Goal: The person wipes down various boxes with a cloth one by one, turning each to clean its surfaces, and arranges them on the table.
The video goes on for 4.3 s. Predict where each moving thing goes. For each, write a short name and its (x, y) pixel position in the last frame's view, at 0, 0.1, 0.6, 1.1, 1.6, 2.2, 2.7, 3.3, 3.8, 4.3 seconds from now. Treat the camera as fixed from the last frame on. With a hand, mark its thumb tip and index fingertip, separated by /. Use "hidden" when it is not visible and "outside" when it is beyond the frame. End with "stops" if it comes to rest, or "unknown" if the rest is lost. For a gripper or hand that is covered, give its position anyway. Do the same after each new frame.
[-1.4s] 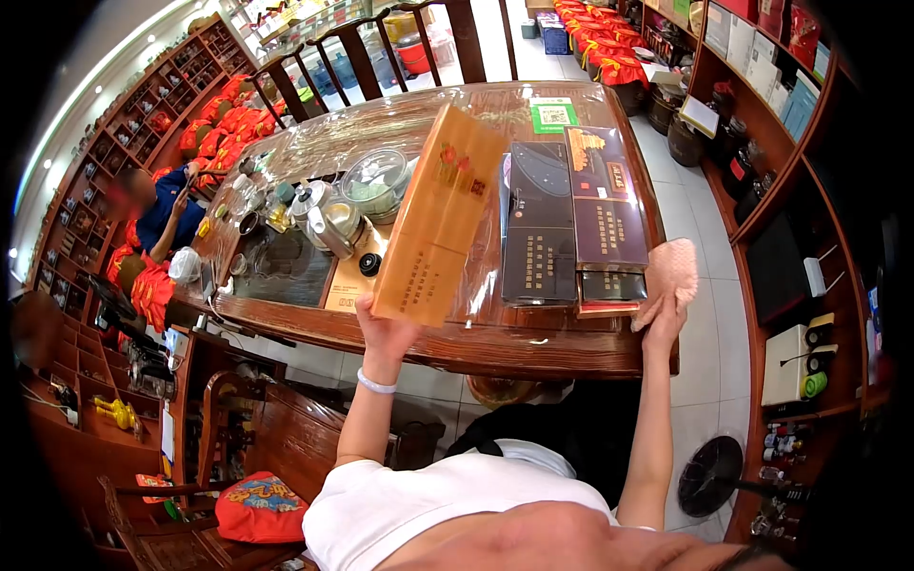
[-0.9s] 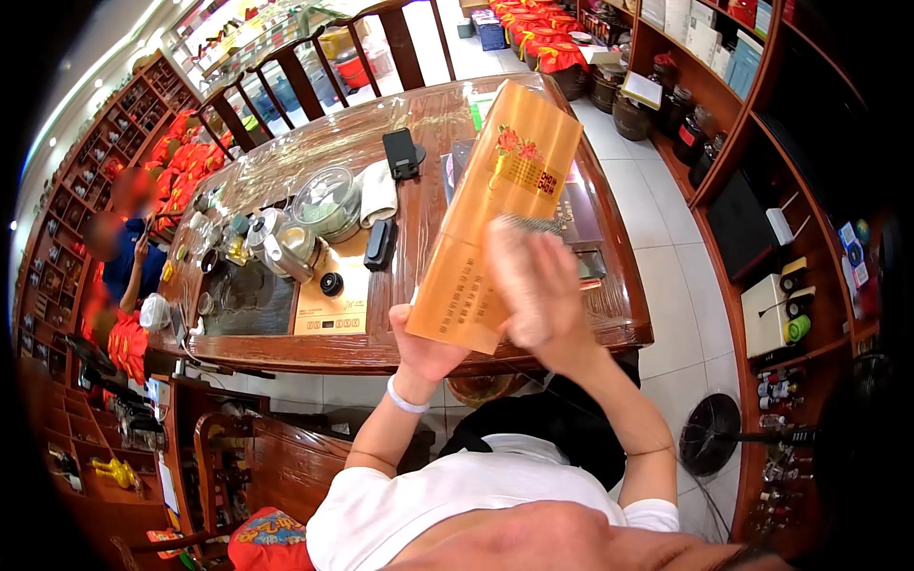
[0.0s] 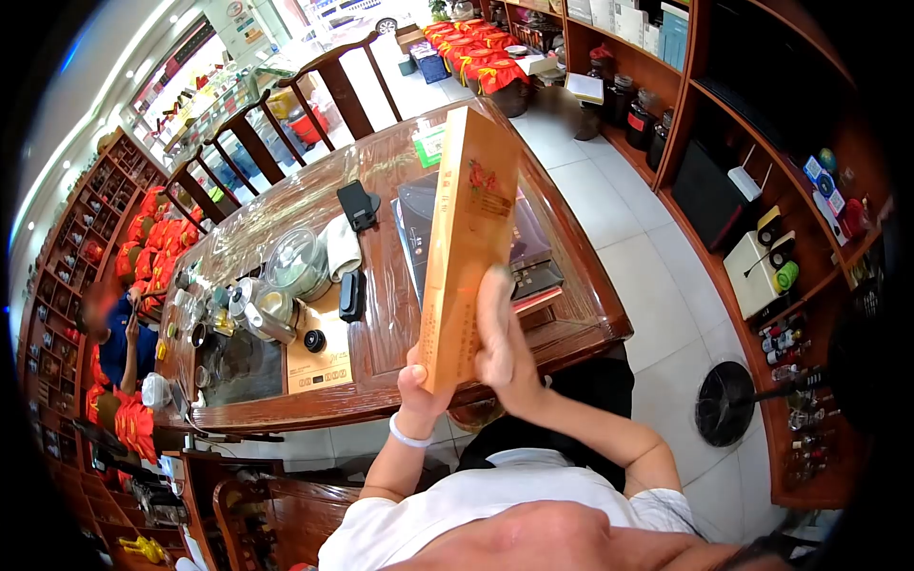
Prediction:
long gold box with red flower print: (468, 246) (473, 247) (563, 300) (567, 307) (574, 316) (558, 317) (441, 240) stops
pink cloth: (493, 325) (491, 338) (633, 299) (635, 270) (559, 292) (623, 231) (567, 263) stops
left hand: (419, 372)/(453, 319) (432, 372)/(456, 316) (515, 411)/(516, 361) (523, 387)/(530, 344) (526, 396)/(534, 354) (504, 396)/(513, 354) (411, 287)/(421, 272) (385, 259)/(390, 255) (412, 271)/(419, 270) (422, 275)/(426, 276)
right hand: (480, 343)/(497, 281) (468, 381)/(493, 302) (589, 300)/(595, 266) (599, 291)/(615, 258) (551, 333)/(546, 301) (640, 236)/(621, 239) (564, 262)/(565, 252) (562, 270)/(561, 254) stops

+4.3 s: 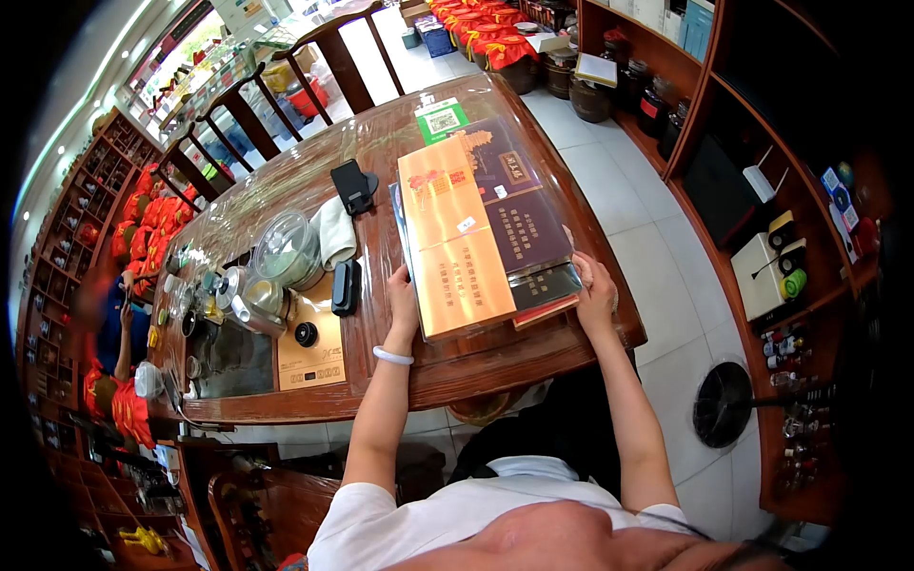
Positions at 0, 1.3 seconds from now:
pink cloth: (580, 257) (601, 286)
right hand: (576, 272)/(578, 255) (563, 314)/(574, 285)

